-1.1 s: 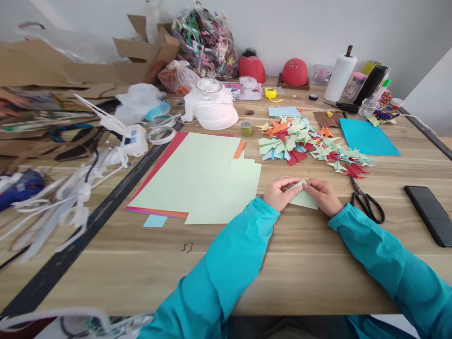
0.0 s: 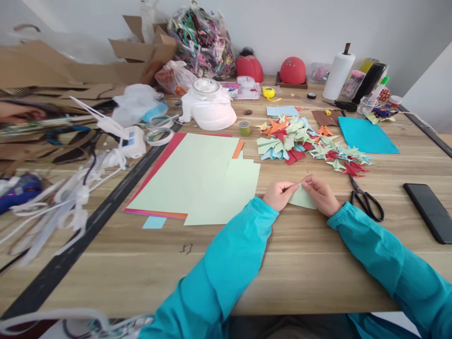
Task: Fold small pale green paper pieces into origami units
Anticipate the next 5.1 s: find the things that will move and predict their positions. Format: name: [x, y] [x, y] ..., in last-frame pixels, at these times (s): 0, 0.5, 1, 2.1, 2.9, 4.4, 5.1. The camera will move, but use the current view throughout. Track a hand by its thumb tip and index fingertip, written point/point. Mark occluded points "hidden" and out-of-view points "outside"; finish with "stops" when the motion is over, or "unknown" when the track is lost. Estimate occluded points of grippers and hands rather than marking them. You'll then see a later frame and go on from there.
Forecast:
left hand: [300, 186]/[302, 190] [302, 187]/[300, 195] [299, 183]/[295, 196] [300, 190]/[302, 180] [303, 185]/[305, 188] [295, 190]/[296, 183] [294, 191]/[294, 194]

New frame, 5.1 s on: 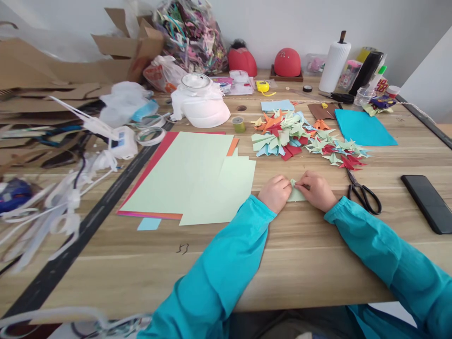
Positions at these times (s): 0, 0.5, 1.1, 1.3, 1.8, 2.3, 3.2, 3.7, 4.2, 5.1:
left hand: [291, 187]/[291, 190] [290, 186]/[292, 188] [288, 188]/[293, 184] [289, 189]/[293, 181] [289, 188]/[291, 190] [289, 190]/[290, 193] [290, 199]/[293, 190] [292, 199]/[295, 188] [290, 208]/[291, 196] [291, 188]/[286, 184]

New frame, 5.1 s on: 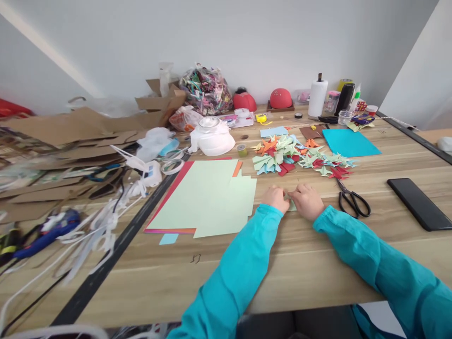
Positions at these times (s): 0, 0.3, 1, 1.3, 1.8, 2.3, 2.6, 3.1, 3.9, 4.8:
small pale green folded paper: [292, 204] [291, 198] [294, 200] [296, 207] [298, 209] [300, 209] [299, 210] [300, 208] [301, 206] [295, 204]
left hand: [289, 199]/[284, 196] [291, 195]/[287, 191] [295, 192]/[293, 194] [298, 200]/[296, 201] [301, 201]/[299, 202] [301, 209]/[299, 203] [300, 200]/[299, 202] [302, 203]/[300, 204] [300, 196]/[298, 201] [293, 191]/[292, 192]
right hand: [293, 198]/[289, 196] [293, 193]/[292, 186] [297, 187]/[297, 196] [293, 189]/[299, 197] [291, 191]/[301, 201] [291, 191]/[301, 201] [290, 195]/[306, 200] [293, 187]/[305, 201] [293, 189]/[299, 201] [290, 196]/[301, 202]

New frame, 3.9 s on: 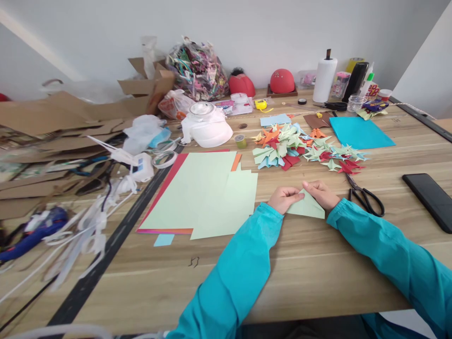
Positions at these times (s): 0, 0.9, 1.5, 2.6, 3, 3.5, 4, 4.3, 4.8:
small pale green folded paper: [308, 205] [302, 203] [299, 202] [297, 202] [297, 205] [296, 208] [295, 207] [297, 208] [297, 199]
left hand: [307, 195]/[305, 199] [299, 188]/[298, 189] [298, 187]/[298, 187] [300, 186]/[298, 188] [303, 189]/[298, 192] [304, 191]/[298, 194] [304, 194]/[295, 192] [302, 190]/[293, 196] [298, 184]/[297, 187]
right hand: [301, 187]/[306, 200] [296, 194]/[308, 201] [295, 195]/[301, 202] [294, 196]/[297, 201] [294, 197]/[300, 202] [294, 198]/[297, 202] [294, 197]/[296, 203] [294, 197]/[295, 202] [297, 190]/[298, 198]

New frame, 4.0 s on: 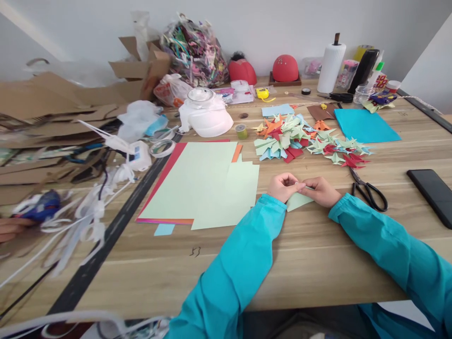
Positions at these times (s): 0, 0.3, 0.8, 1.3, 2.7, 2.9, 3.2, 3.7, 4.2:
small pale green folded paper: [297, 200] [299, 200] [300, 192] [303, 185] [306, 182] [306, 181] [303, 185] [298, 196] [297, 196]
left hand: [307, 187]/[297, 185] [305, 183]/[295, 189] [302, 177]/[300, 179] [301, 177]/[299, 182] [305, 179]/[296, 188] [304, 179]/[287, 191] [298, 171]/[293, 184] [302, 177]/[298, 184] [302, 176]/[295, 187]
right hand: [297, 190]/[298, 196] [297, 190]/[297, 195] [300, 182]/[301, 190] [304, 175]/[304, 184] [305, 176]/[304, 183] [306, 174]/[303, 179] [303, 179]/[303, 184] [297, 191]/[301, 195] [299, 187]/[301, 195]

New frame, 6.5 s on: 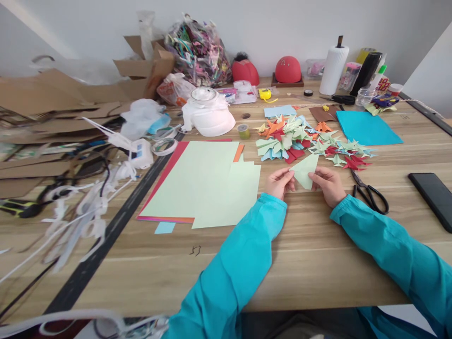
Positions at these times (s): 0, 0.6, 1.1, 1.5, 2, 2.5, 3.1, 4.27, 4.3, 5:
small pale green folded paper: [304, 172] [307, 175] [302, 187] [299, 191] [301, 191] [300, 194] [305, 198] [305, 197] [304, 197] [301, 194]
left hand: [296, 171]/[293, 168] [299, 174]/[297, 169] [297, 174]/[296, 172] [300, 178]/[300, 173] [303, 180]/[304, 175] [308, 185]/[305, 180] [308, 189]/[307, 183] [305, 184]/[303, 181] [305, 183]/[303, 181] [301, 179]/[301, 178]
right hand: [309, 174]/[305, 171] [309, 174]/[307, 176] [316, 169]/[308, 171] [304, 182]/[303, 184] [306, 181]/[304, 185] [305, 183]/[306, 191] [306, 187]/[307, 192] [306, 183]/[306, 187] stops

